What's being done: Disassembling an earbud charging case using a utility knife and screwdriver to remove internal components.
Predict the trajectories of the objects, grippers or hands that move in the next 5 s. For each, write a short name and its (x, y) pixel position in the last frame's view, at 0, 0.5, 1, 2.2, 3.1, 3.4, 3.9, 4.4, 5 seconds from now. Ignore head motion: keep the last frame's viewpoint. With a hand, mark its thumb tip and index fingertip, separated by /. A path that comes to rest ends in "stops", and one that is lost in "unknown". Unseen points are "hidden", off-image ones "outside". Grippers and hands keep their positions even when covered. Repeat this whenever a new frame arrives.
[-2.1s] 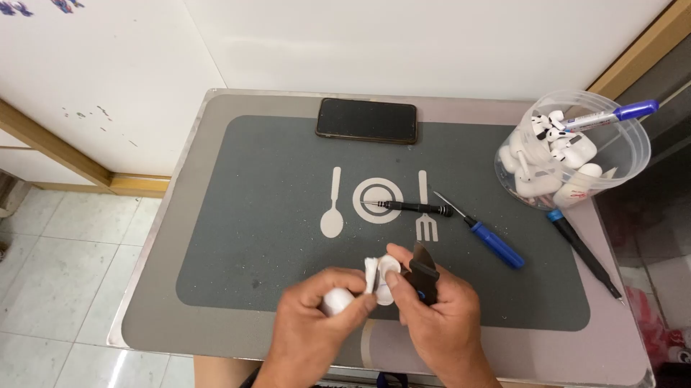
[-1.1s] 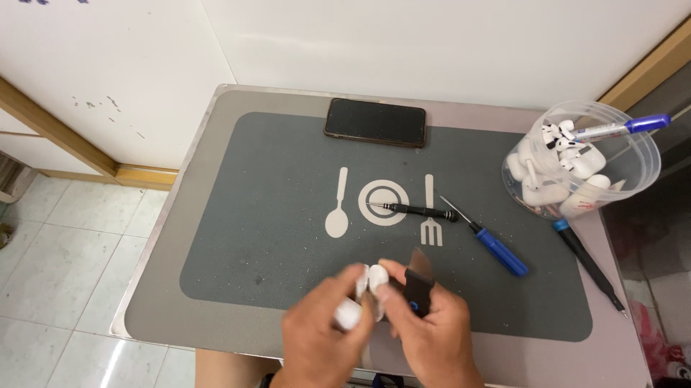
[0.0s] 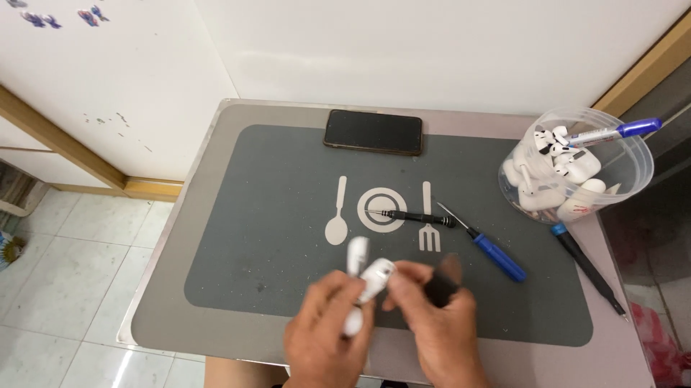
white charging case body shell: (352, 321) (321, 293) (288, 233) (352, 301) (326, 267) (330, 283) (315, 286) (316, 298) (323, 299)
white earbud tray insert: (357, 257) (403, 275) (307, 217) (277, 170) stops
white charging case lid: (375, 279) (353, 284) (359, 283) stops
red circuit board and battery assembly: hidden hidden hidden hidden hidden (334, 281) (323, 282) (325, 294) (331, 295)
black iFixit pry knife: (442, 285) (448, 284) (446, 285) (407, 314) (418, 278) (435, 278) stops
blue-handled screwdriver: (488, 248) (488, 248) (488, 248) (488, 248) (488, 248) (487, 245) (430, 349) (390, 362) (381, 346)
left hand: (366, 299)/(363, 283) (348, 283)/(348, 258) (306, 218)/(300, 217) (348, 290)/(346, 249) (324, 257)/(328, 233) (316, 256)/(348, 244) (313, 262)/(329, 251) (315, 271)/(327, 264) (325, 273)/(335, 266)
right hand: (395, 279)/(389, 269) (411, 271)/(397, 283) (414, 269)/(392, 259) (365, 310)/(374, 313) (401, 283)/(419, 232) (482, 262)/(499, 224) (422, 359)/(415, 294) (397, 352)/(376, 330) (404, 342)/(372, 329)

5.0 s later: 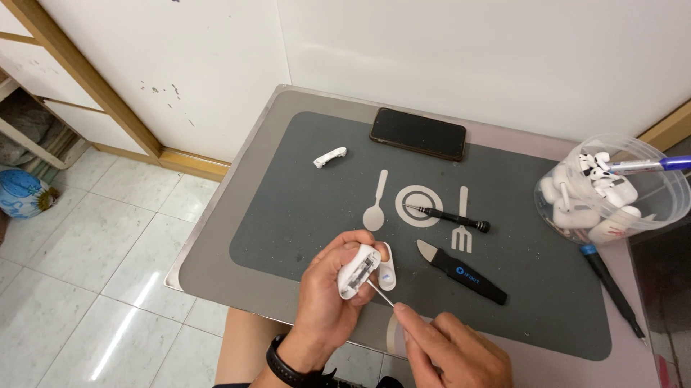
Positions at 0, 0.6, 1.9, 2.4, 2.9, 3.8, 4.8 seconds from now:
white charging case body shell: (358, 271) (359, 252) (288, 171) (302, 148) (317, 120) stops
red circuit board and battery assembly: (361, 272) (359, 252) (361, 246) stops
black iFixit pry knife: (462, 273) (462, 273) (462, 273) (462, 273) (462, 273) (521, 280) (415, 315)
blue-handled screwdriver: (406, 321) (403, 317) (513, 269) (523, 273) (525, 265) hidden (532, 278)
left hand: (361, 249)/(371, 244) (363, 233)/(371, 231) (290, 152)/(288, 146) (309, 118)/(310, 121) (367, 228)/(378, 219) (383, 250)/(400, 245) (378, 242)/(403, 238)
right hand: (426, 323)/(400, 305) (393, 309)/(392, 287) (515, 272)/(509, 254) (533, 273)/(545, 248) (506, 282)/(514, 275) (516, 296)/(517, 271) (412, 325)/(409, 302)

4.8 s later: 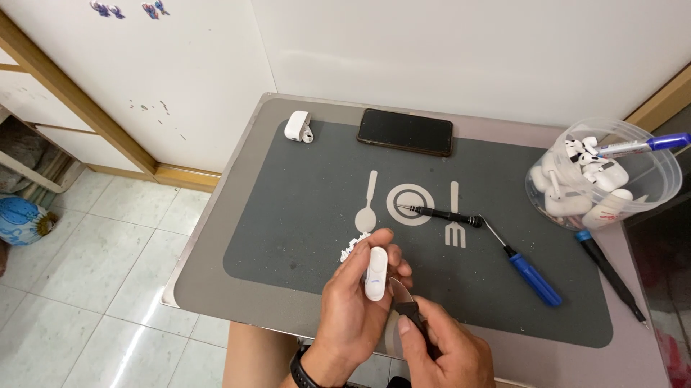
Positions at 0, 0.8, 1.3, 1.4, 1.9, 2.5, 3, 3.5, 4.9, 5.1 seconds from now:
white charging case lid: (376, 274) (373, 274) (373, 275) (372, 275) (372, 274) (372, 275) (374, 275) (375, 276) (380, 247) (307, 189)
black iFixit pry knife: (409, 315) (403, 317) (401, 317) (401, 317) (398, 316) (398, 317) (401, 316) (400, 315) (447, 290) (457, 293)
left hand: (366, 243)/(391, 238) (364, 247)/(386, 240) (365, 249)/(383, 239) (363, 248)/(381, 239) (362, 247)/(381, 237) (363, 249)/(381, 239) (366, 254)/(384, 241) (367, 254)/(384, 243) (389, 238)/(387, 233) (302, 190)/(311, 175)
right hand: (406, 325)/(403, 301) (398, 323)/(399, 298) (398, 326)/(404, 295) (397, 324)/(407, 296) (395, 324)/(404, 292) (395, 325)/(405, 294) (397, 325)/(400, 294) (396, 323)/(398, 298) (441, 299)/(441, 271) (451, 288)/(451, 265)

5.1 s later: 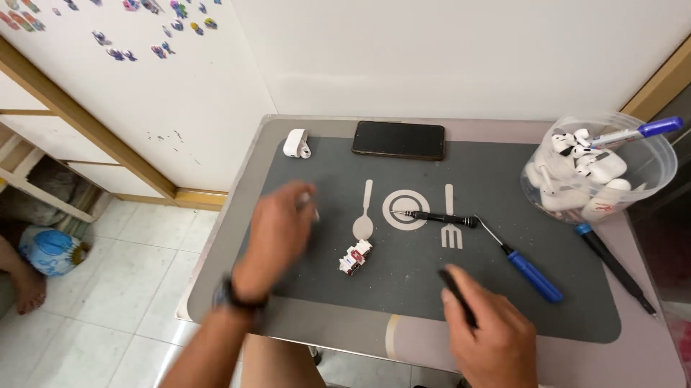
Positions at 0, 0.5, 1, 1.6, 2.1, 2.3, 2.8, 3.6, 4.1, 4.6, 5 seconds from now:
white charging case lid: (309, 205) (321, 154) stops
red circuit board and battery assembly: (355, 257) (355, 257) (368, 263) (398, 277) (396, 276) (397, 279) (398, 288) (397, 287) (401, 292) stops
black iFixit pry knife: (458, 296) (447, 297) (437, 284) (454, 265) stops
black precision screwdriver: (438, 218) (438, 218) (438, 218) (438, 218) (473, 205) (473, 242) (481, 248) (455, 267) (464, 275) (525, 297) (512, 297)
left hand: (305, 206)/(313, 191) (297, 136)/(294, 127) (374, 274)/(372, 251) (399, 291)/(398, 266) (392, 287)/(398, 265) (390, 287)/(399, 269) (394, 299)/(397, 285) (394, 296)/(397, 287) (397, 297)/(406, 285) (397, 301)/(404, 290) (404, 303)/(402, 285)
right hand: (452, 292)/(450, 269) (461, 300)/(453, 286) (430, 286)/(441, 268) (484, 236)/(485, 219) (495, 217)/(495, 206) (488, 245)/(485, 246) (483, 243)/(490, 201) (445, 266)/(450, 230) (459, 276)/(472, 240) (537, 290)/(572, 265) (523, 286)/(557, 264)

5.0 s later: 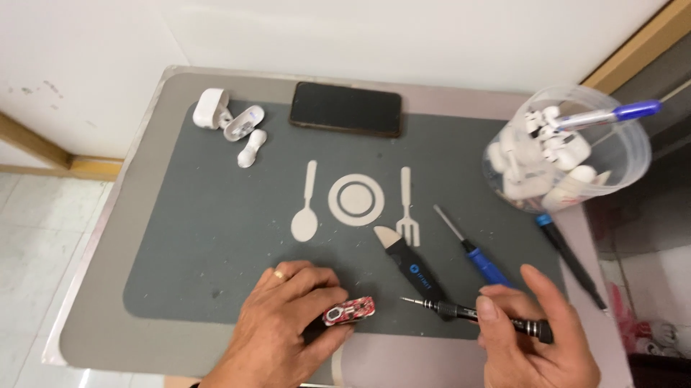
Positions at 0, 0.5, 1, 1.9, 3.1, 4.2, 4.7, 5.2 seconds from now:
black precision screwdriver: (476, 316) (430, 315) (402, 301) (397, 315) hidden (391, 302) (390, 299) (396, 303)
right hand: (486, 296)/(522, 269) (432, 301)/(462, 262) (391, 286)/(387, 256) (356, 292)/(366, 270) (374, 277)/(370, 259) (387, 291)/(355, 247) (393, 286)/(360, 246) (394, 283)/(379, 241)

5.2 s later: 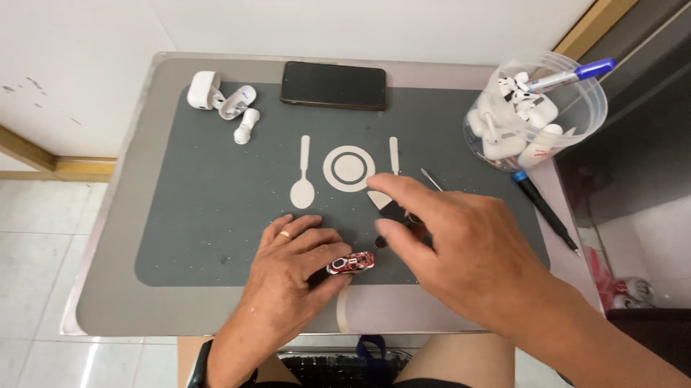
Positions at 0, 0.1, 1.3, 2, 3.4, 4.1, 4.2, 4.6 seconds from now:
red circuit board and battery assembly: (351, 263) (351, 263) (331, 251) (328, 245) (328, 242) (332, 254) (324, 250) (324, 253)
black precision screwdriver: (391, 236) (393, 235) (398, 270) (367, 252) (447, 227) (437, 178) (402, 202) (419, 211)
left hand: (347, 277)/(351, 255) (346, 276)/(352, 257) (352, 278)/(354, 251) (316, 265)/(319, 259) (347, 157)/(330, 166) (325, 260)/(323, 246) (318, 265)/(315, 241) (318, 265)/(314, 245)
right hand: (388, 223)/(373, 186) (397, 239)/(367, 184) (402, 267)/(372, 218) (360, 253)/(335, 203) (449, 217)/(455, 164) (452, 198)/(452, 165) (422, 228)/(408, 215) (430, 238)/(424, 226)

